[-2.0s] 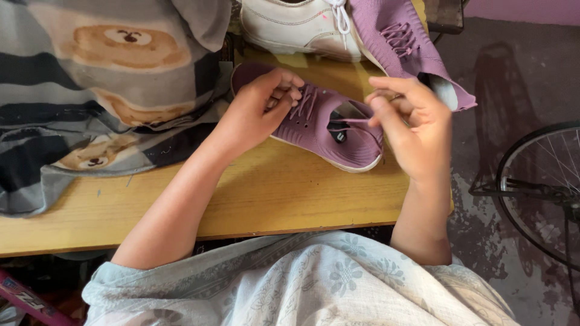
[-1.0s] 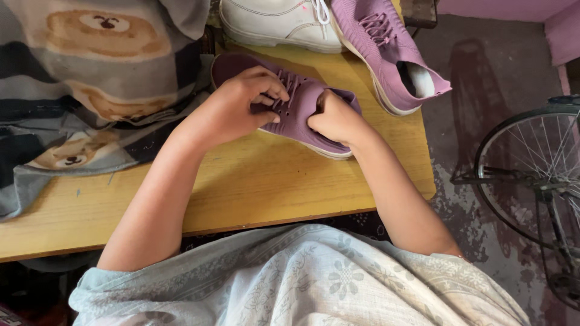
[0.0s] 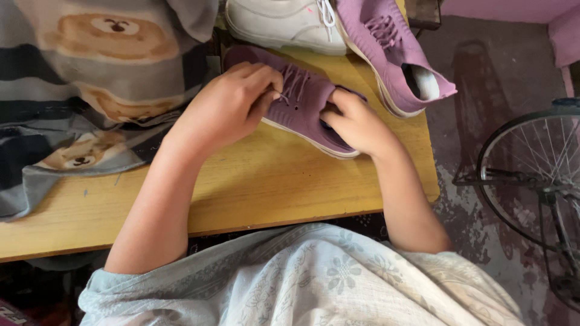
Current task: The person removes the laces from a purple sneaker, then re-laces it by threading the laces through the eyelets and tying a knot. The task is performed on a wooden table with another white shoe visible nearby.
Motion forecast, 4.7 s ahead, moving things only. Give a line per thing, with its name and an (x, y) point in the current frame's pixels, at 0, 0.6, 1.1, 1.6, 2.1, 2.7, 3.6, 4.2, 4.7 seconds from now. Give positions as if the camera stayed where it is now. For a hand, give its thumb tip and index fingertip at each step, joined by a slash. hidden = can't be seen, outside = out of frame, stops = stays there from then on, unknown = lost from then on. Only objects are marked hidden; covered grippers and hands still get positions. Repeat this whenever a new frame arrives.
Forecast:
purple knit sneaker: (297, 101) (299, 103) (301, 106) (303, 107) (304, 107) (302, 107) (301, 103) (297, 87) (304, 22)
purple shoelace: (292, 87) (292, 84) (303, 96) (306, 96) (309, 94) (300, 96) (292, 88) (296, 69) (296, 69)
left hand: (269, 101)/(273, 87) (230, 56)/(227, 46) (298, 87)/(312, 65) (297, 92)/(306, 77) (292, 102)/(303, 80) (302, 89)/(313, 60) (289, 120)/(282, 50) (254, 52)/(259, 32) (281, 84)/(286, 71)
right hand: (323, 116)/(314, 105) (354, 77)/(348, 69) (338, 109)/(335, 103) (335, 112)/(337, 102) (334, 112)/(338, 104) (315, 104)/(315, 99) (376, 98)/(383, 97) (345, 88)/(341, 74) (328, 57)/(331, 41)

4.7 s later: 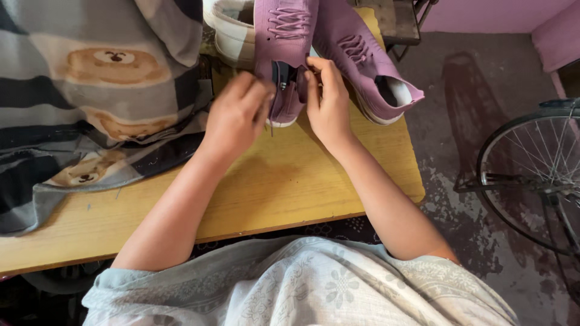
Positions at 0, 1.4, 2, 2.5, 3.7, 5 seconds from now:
purple knit sneaker: (285, 45) (290, 43) (302, 48) (322, 45) (295, 61) (298, 56)
purple shoelace: (288, 22) (295, 25) (307, 34) (326, 31) (288, 39) (300, 42)
left hand: (269, 100)/(271, 88) (267, 101)/(261, 92) (291, 75)/(270, 60) (286, 68)/(278, 50) (294, 82)/(278, 82) (298, 79)/(280, 77)
right hand: (309, 74)/(310, 60) (301, 83)/(300, 79) (311, 90)/(315, 82) (308, 104)/(311, 94) (296, 48)/(300, 40) (313, 106)/(322, 103)

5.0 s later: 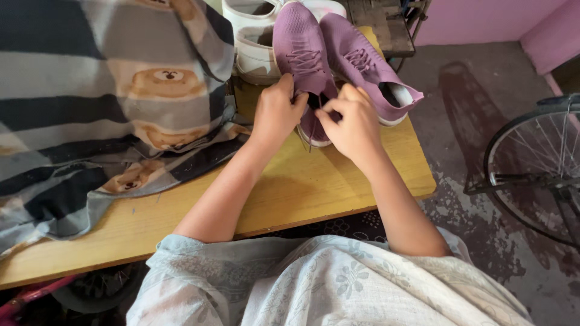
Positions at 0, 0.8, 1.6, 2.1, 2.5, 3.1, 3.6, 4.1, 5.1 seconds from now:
purple knit sneaker: (304, 72) (315, 74) (318, 79) (318, 81) (314, 77) (316, 82) (320, 79) (316, 83) (308, 82)
purple shoelace: (304, 62) (317, 67) (317, 67) (317, 67) (317, 66) (318, 71) (319, 68) (316, 71) (310, 71)
left hand: (305, 92)/(290, 92) (296, 74)/(297, 65) (307, 84)/(301, 69) (314, 88)/(304, 66) (320, 97)/(300, 58) (306, 100)/(295, 66) (317, 107)/(325, 101) (294, 87)/(299, 72) (294, 88)/(296, 78)
right hand: (320, 113)/(327, 110) (334, 89)/(339, 73) (342, 94)/(337, 76) (334, 112)/(339, 105) (328, 106)/(338, 108) (353, 121)/(363, 122) (350, 106)/(353, 97) (325, 117)/(325, 111) (311, 105)/(317, 100)

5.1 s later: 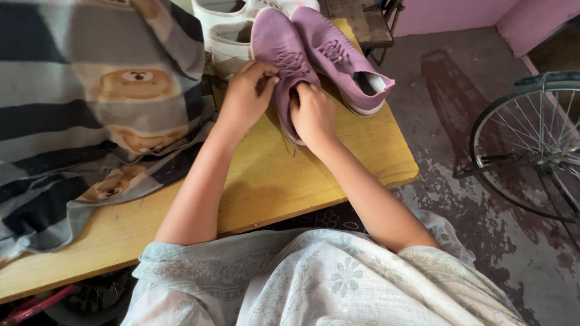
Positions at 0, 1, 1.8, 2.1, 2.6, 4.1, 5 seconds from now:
left hand: (274, 80)/(275, 70) (280, 76)/(279, 68) (281, 76)/(282, 63) (284, 76)/(286, 66) (252, 52)/(254, 51) (277, 76)/(279, 68) (277, 76)/(281, 68)
right hand: (294, 97)/(299, 92) (295, 86)/(296, 84) (297, 93)/(294, 84) (296, 91)/(295, 84) (316, 84)/(310, 81) (300, 105)/(296, 94) (303, 103)/(294, 77)

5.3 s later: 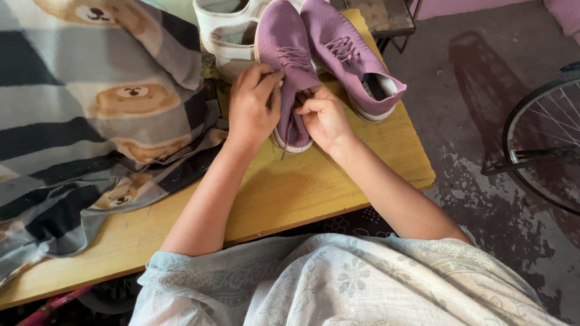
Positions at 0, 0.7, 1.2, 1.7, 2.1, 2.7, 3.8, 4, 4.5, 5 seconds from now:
purple knit sneaker: (289, 74) (290, 76) (296, 79) (288, 98) (281, 113) (288, 143) (284, 142) (286, 141) stops
purple shoelace: (293, 59) (294, 65) (298, 67) (296, 80) (284, 92) (281, 134) stops
left hand: (277, 86)/(280, 74) (288, 102)/(276, 66) (293, 97)/(289, 86) (295, 100)/(287, 98) (310, 120)/(301, 115) (287, 126)/(287, 114) (291, 121)/(289, 116) (291, 118)/(291, 114) stops
right hand: (304, 106)/(297, 82) (307, 104)/(307, 97) (318, 85)/(321, 83) (311, 121)/(307, 115) (318, 119)/(317, 112) (320, 138)/(315, 127) (316, 135)/(313, 127) (311, 133)/(310, 124) (314, 134)/(311, 127) (317, 133)/(315, 128)

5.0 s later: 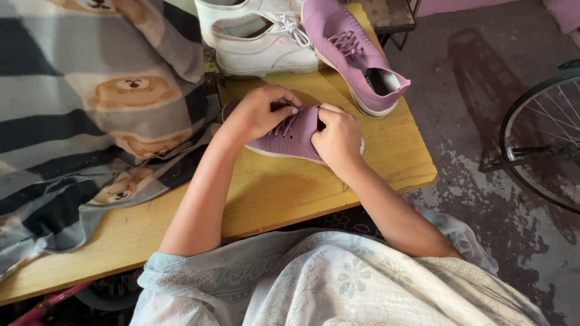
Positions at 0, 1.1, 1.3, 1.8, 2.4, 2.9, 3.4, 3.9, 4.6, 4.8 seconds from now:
purple shoelace: (284, 125) (285, 123) (280, 125) (281, 123) (277, 128) (276, 125) (277, 127) (277, 127) (266, 124) (270, 110)
left hand: (291, 112)/(295, 104) (256, 63)/(260, 55) (258, 57)/(262, 51) (266, 75)/(265, 65) (279, 117)/(286, 109) (276, 144)/(281, 137) (276, 146)/(280, 138) (279, 149)/(277, 136) (221, 74)/(219, 75) (228, 51)/(223, 54)
right hand: (320, 127)/(318, 122) (334, 107)/(332, 98) (334, 131)/(337, 126) (346, 157)/(348, 147) (345, 135)/(336, 130) (307, 143)/(305, 136) (308, 145)/(303, 139) (308, 144)/(298, 136) (317, 111)/(313, 94) (314, 132)/(314, 121)

